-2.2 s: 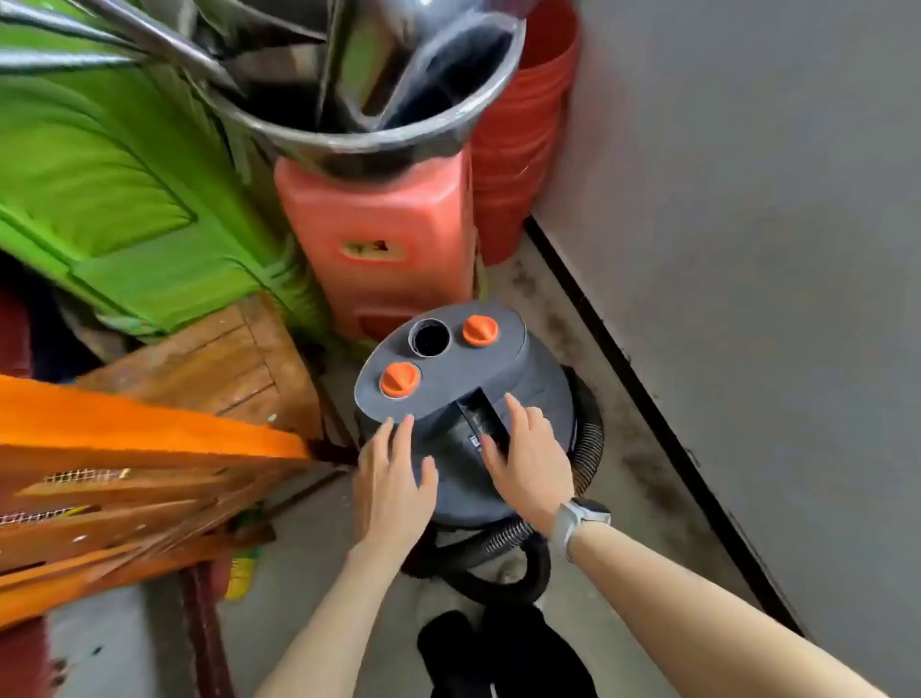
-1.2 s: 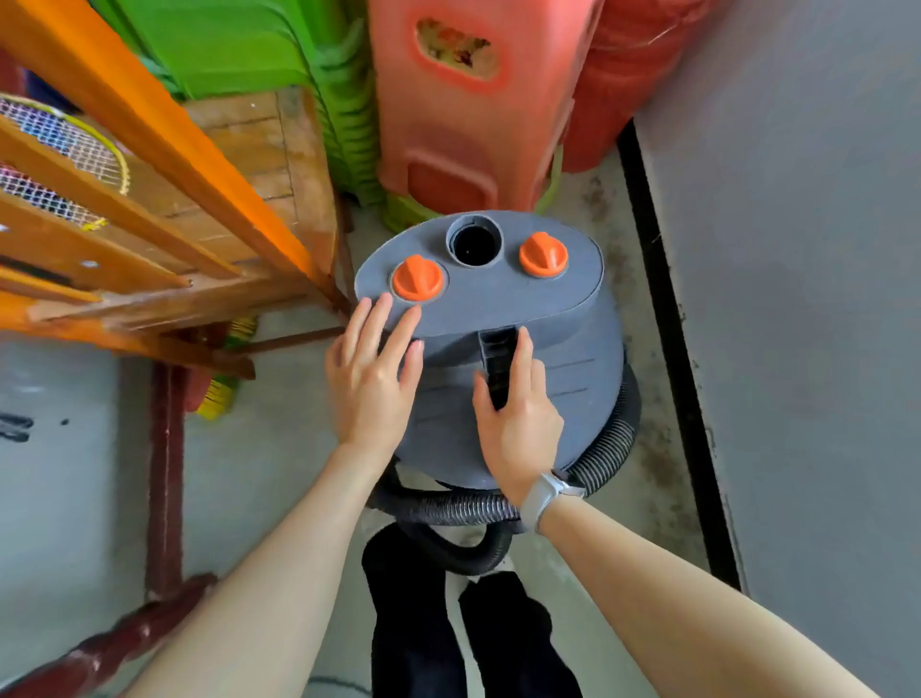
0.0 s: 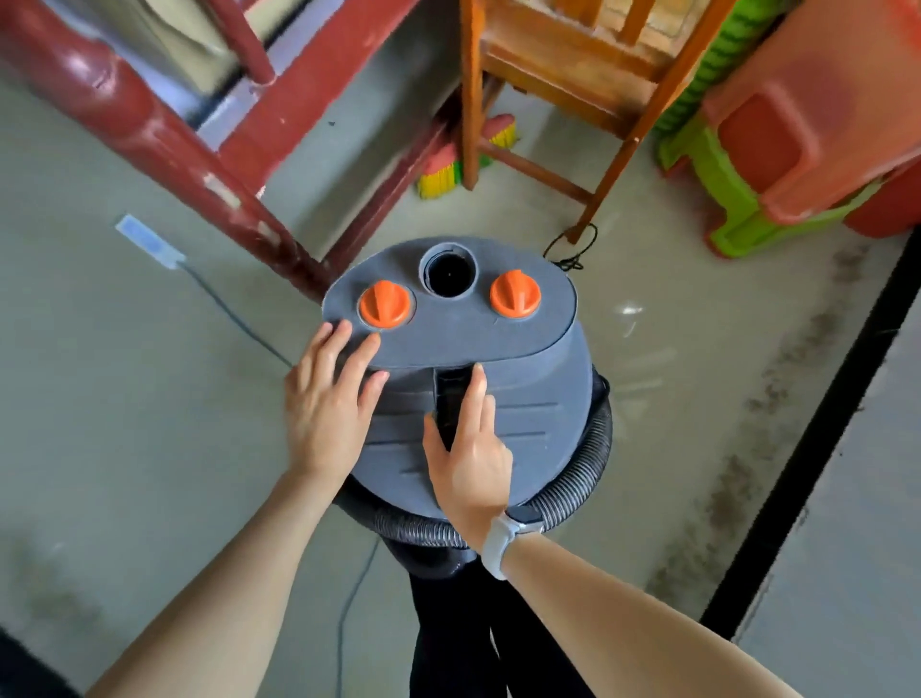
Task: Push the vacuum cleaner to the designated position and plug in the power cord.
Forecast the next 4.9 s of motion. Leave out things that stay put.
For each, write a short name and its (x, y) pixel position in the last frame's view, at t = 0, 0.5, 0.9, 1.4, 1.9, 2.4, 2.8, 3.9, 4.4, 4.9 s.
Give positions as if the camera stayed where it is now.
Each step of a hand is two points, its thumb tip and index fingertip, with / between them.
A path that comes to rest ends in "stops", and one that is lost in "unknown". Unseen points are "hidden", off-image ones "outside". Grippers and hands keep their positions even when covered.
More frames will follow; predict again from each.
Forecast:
gray canister vacuum cleaner: (460, 367) (332, 432) (209, 444) (66, 412) outside outside outside outside outside outside
black power cord with plug: (571, 252) (571, 252) (571, 252) (571, 252) (571, 252) (571, 252) (571, 252) (571, 252) outside outside
left hand: (380, 365)/(371, 334) (199, 470)/(185, 447) (26, 504)/(6, 485) outside outside outside outside outside outside outside
right hand: (428, 409)/(475, 367) (261, 504)/(307, 443) (79, 526)/(132, 453) outside outside outside outside outside (15, 208)/(48, 201) outside

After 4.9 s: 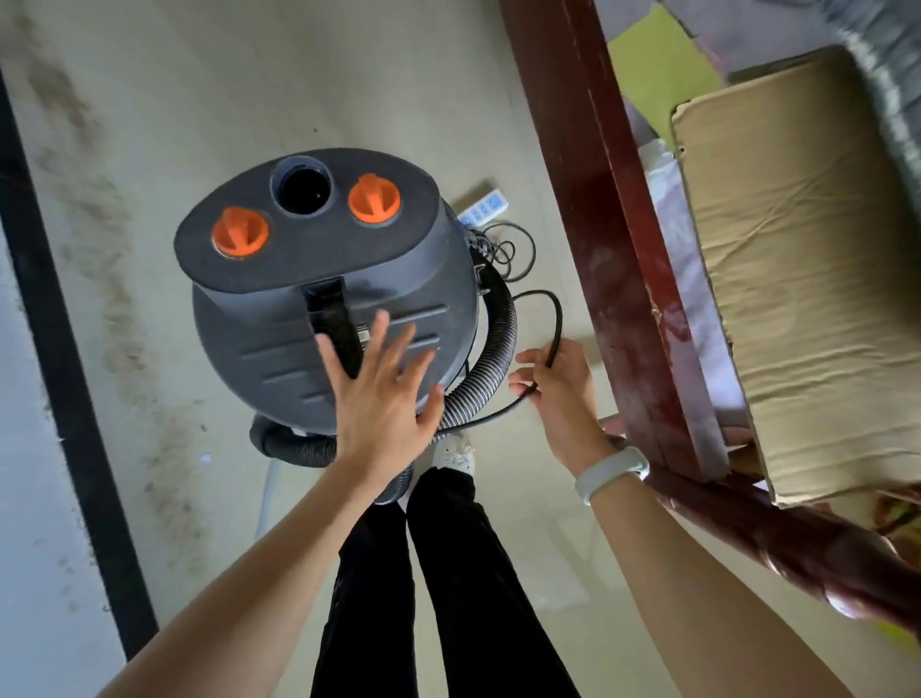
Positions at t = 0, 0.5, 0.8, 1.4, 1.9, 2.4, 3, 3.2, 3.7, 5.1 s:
gray canister vacuum cleaner: (331, 285) (358, 300) stops
black power cord with plug: (551, 353) (394, 418) (126, 410) outside outside outside outside outside outside (424, 193)
left hand: (434, 384)/(425, 358) (337, 449)/(349, 440) (18, 469)/(95, 447) outside outside outside outside outside outside (481, 201)/(502, 215)
right hand: (540, 372)/(539, 357) (440, 340)/(415, 331) (231, 327)/(200, 339) outside outside outside outside outside (265, 5)/outside (467, 227)/(468, 235)

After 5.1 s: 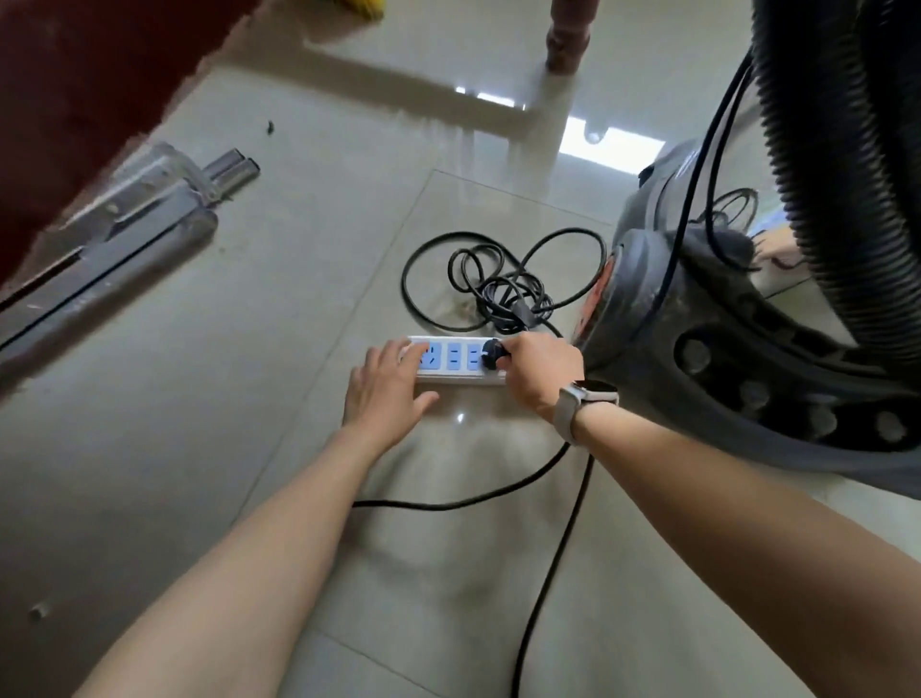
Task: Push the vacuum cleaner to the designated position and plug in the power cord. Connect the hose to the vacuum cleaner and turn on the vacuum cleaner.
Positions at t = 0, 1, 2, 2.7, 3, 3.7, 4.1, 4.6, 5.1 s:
black power cord with plug: (540, 472) (560, 550) (552, 554) (555, 564) (550, 578) (698, 518) stops
white and blue power strip: (458, 358) (467, 408) (458, 431) (458, 432) (458, 429) (460, 419) stops
left hand: (437, 388)/(422, 338) (444, 433)/(441, 379) (445, 458)/(437, 399) (443, 462)/(433, 409) (444, 452)/(434, 394) (782, 568)/(622, 376) unknown
right hand: (503, 351)/(504, 349) (500, 393)/(512, 393) (481, 404)/(486, 401) (477, 415)/(476, 409) (471, 416)/(475, 409) unknown

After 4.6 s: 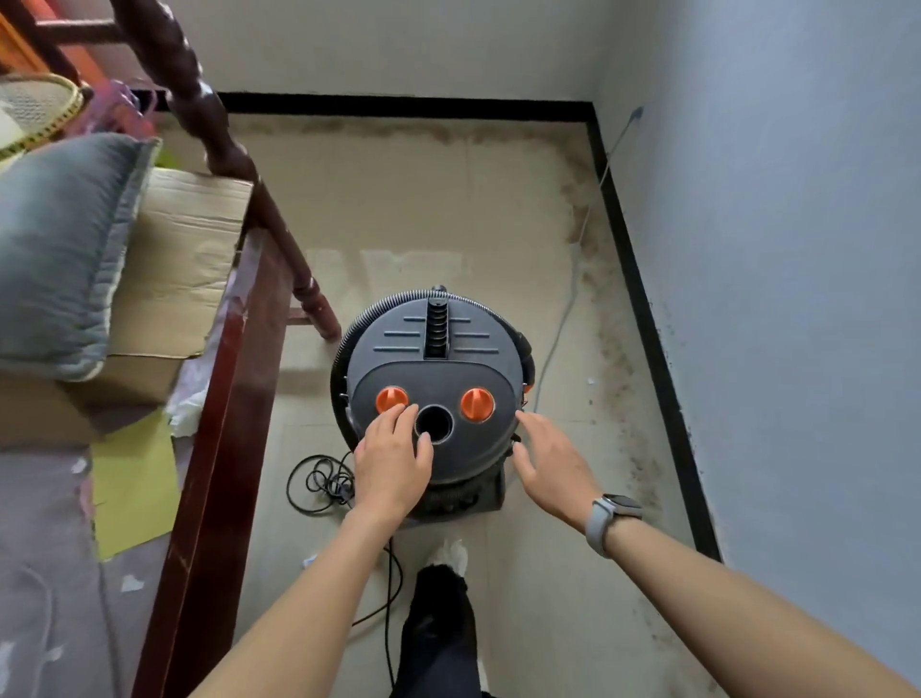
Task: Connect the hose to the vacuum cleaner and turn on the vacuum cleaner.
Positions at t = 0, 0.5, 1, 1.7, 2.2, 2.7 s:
black ribbed hose with nozzle: (353, 338) (353, 338) (405, 374) (415, 357) (439, 402) (482, 380)
left hand: (423, 429)/(412, 399) (457, 323)/(442, 302) (450, 296)/(422, 290) (428, 284)/(396, 286) (455, 393)/(447, 388) (547, 337)/(546, 343)
right hand: (516, 441)/(517, 408) (526, 334)/(526, 321) (472, 331)/(467, 313) (446, 278)/(430, 256) (481, 387)/(474, 366) (543, 449)/(536, 424)

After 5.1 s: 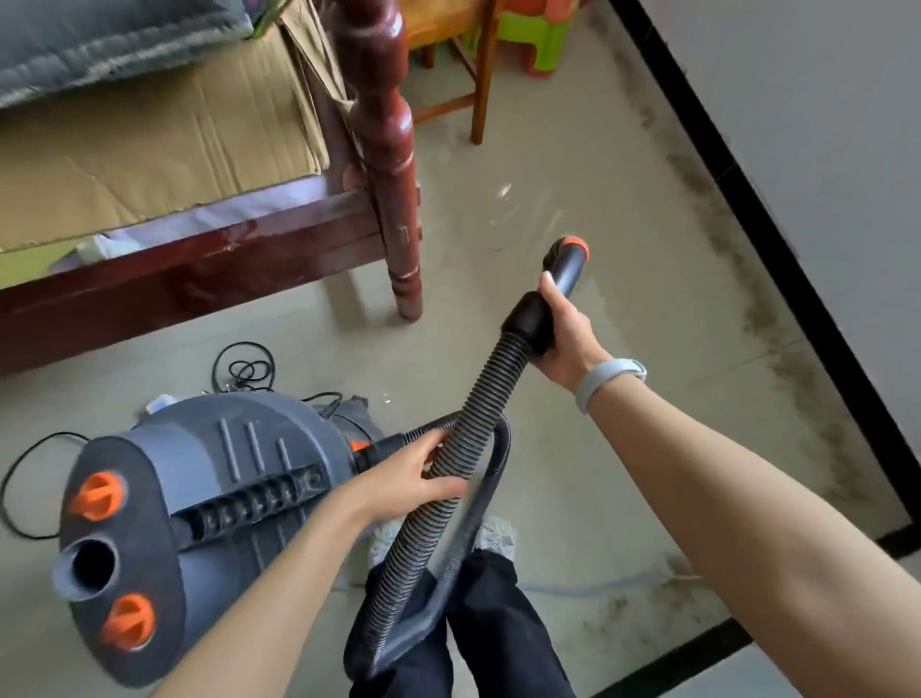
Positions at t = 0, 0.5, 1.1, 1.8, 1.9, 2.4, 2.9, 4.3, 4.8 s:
black ribbed hose with nozzle: (492, 396) (389, 414) (319, 555) (214, 630) (208, 632) (197, 632) (228, 657) (331, 584) (664, 367)
orange vacuum knob: (129, 622) (129, 622) (129, 622) (129, 622) (129, 622) (129, 622) (123, 622) (90, 645) hidden
left hand: (471, 481)/(473, 432) (389, 448)/(383, 408) (283, 594)/(287, 513) (92, 497)/(102, 472) (90, 504)/(103, 487) (76, 509)/(95, 501) (136, 625)/(138, 617) (299, 563)/(300, 527) (689, 411)/(645, 398)
right hand: (533, 276)/(526, 301) (383, 365)/(398, 366) (342, 414)/(357, 426) (180, 484)/(206, 481) (169, 483)/(195, 485) (172, 475)/(191, 483) (207, 492)/(230, 496) (347, 413)/(365, 430) (722, 259)/(701, 284)

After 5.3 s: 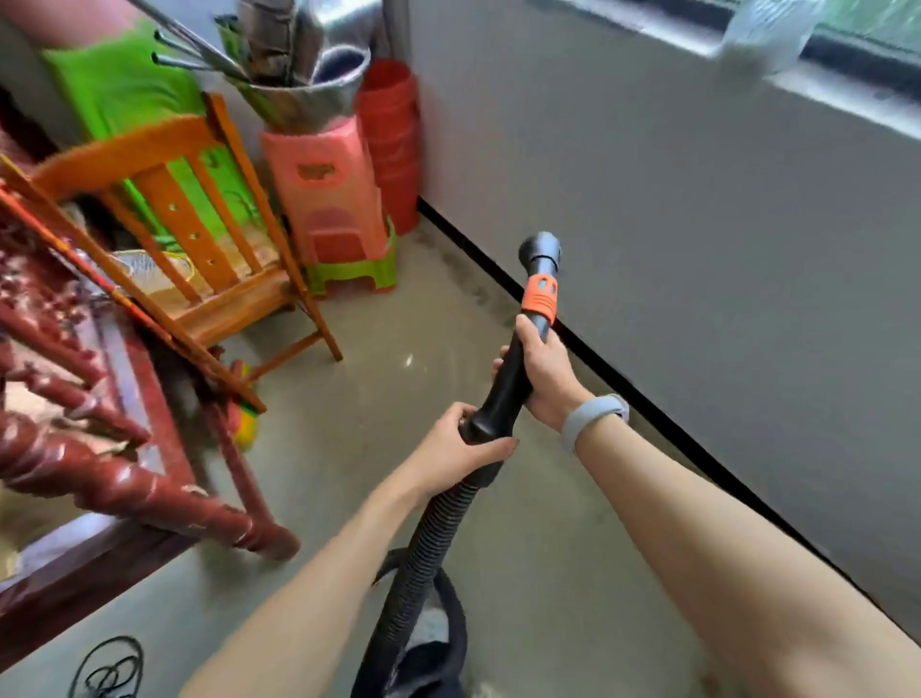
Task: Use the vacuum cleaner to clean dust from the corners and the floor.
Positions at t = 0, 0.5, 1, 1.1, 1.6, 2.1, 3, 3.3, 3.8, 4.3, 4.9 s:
black ribbed hose with nozzle: (499, 410) (506, 236) (497, 142) (480, 131) (445, 151) (429, 204) (419, 260) (422, 253) stops
left hand: (514, 445)/(491, 429) (526, 266)/(505, 263) (503, 167)/(496, 168) (498, 155)/(490, 159) (454, 173)/(448, 170) (432, 215)/(429, 216) (427, 266)/(419, 264) (428, 258)/(422, 255) (425, 249)/(419, 246) (427, 256)/(420, 253) (429, 256)/(422, 252)
right hand: (514, 324)/(515, 336) (479, 165)/(487, 173) (468, 92)/(475, 95) (460, 85)/(467, 91) (436, 118)/(440, 127) (428, 183)/(428, 185) (412, 239)/(414, 243) (419, 232)/(420, 238) (420, 225)/(420, 231) (419, 233)/(419, 239) (421, 232)/(420, 240)

